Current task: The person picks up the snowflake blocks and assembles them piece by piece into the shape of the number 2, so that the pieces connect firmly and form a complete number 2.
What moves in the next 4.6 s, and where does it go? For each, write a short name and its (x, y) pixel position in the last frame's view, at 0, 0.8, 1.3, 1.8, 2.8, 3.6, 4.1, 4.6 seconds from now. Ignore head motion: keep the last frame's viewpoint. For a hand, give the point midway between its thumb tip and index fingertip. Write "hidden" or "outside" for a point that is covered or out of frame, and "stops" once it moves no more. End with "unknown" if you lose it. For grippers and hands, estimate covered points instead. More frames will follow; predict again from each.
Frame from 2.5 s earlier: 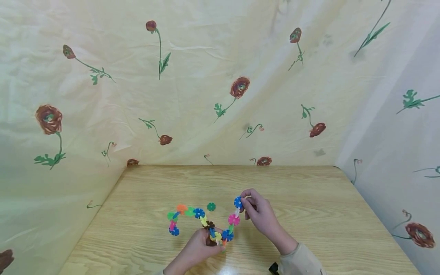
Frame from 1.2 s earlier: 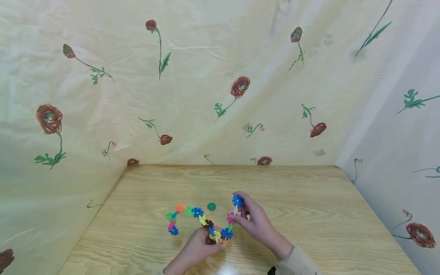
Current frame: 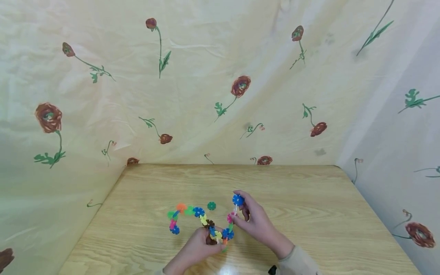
right hand: (239, 204) (248, 197) (248, 198) (247, 198) (247, 199) (239, 206) stops

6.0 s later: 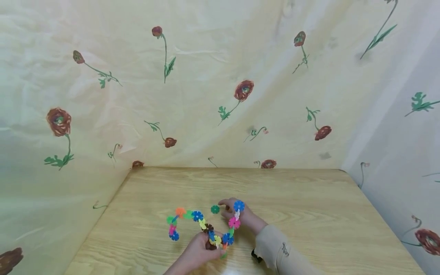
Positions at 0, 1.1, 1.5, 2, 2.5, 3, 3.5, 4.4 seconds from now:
dark green snowflake block: (215, 209) (225, 217) (233, 210) (244, 201) (247, 193) (245, 195) stops
right hand: (227, 209) (233, 215) (242, 217) (250, 202) (255, 192) (253, 193) (254, 193) (245, 198)

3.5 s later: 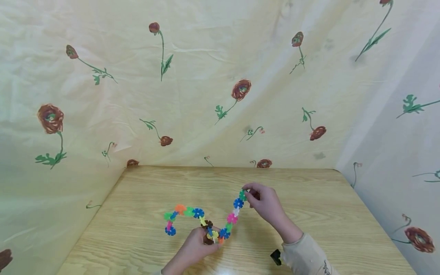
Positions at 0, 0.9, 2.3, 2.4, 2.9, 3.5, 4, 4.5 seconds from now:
multicolored snowflake block chain: (208, 225) (209, 226) (207, 222) (207, 221) (212, 218) (222, 215) (232, 219) (234, 218)
dark green snowflake block: (243, 195) (242, 197) (247, 201) (249, 203) (257, 216) (263, 232) (265, 243) (267, 244)
blue snowflake block: (239, 203) (239, 205) (243, 207) (244, 208) (250, 220) (255, 233) (258, 242) (259, 244)
left hand: (230, 241) (229, 241) (229, 241) (228, 242) (227, 243) (228, 235) (231, 229) (227, 239)
right hand: (250, 193) (241, 198) (247, 202) (249, 204) (259, 217) (268, 234) (273, 246) (274, 248)

